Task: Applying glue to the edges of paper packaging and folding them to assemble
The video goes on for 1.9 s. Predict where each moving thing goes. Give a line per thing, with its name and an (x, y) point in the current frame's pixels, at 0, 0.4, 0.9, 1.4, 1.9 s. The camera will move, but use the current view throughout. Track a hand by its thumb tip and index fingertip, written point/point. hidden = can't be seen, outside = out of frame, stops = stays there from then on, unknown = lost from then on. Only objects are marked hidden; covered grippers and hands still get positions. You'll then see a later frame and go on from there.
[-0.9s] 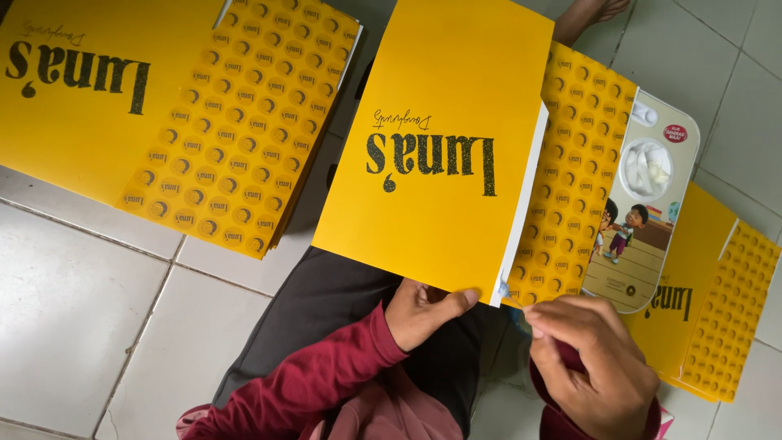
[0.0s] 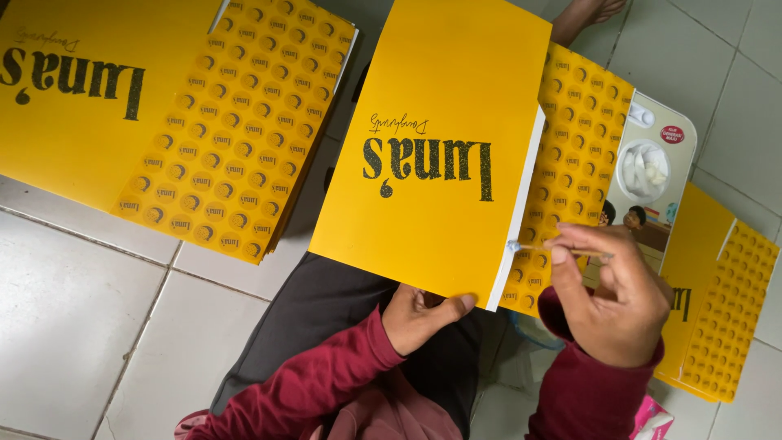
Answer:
thin glue applicator stick: (556, 251) (549, 327) (547, 277) (564, 228) (571, 173)
right hand: (556, 244)/(569, 234) (546, 326)/(556, 309) (550, 273)/(561, 255) (563, 220)/(577, 203) (576, 166)/(586, 154)

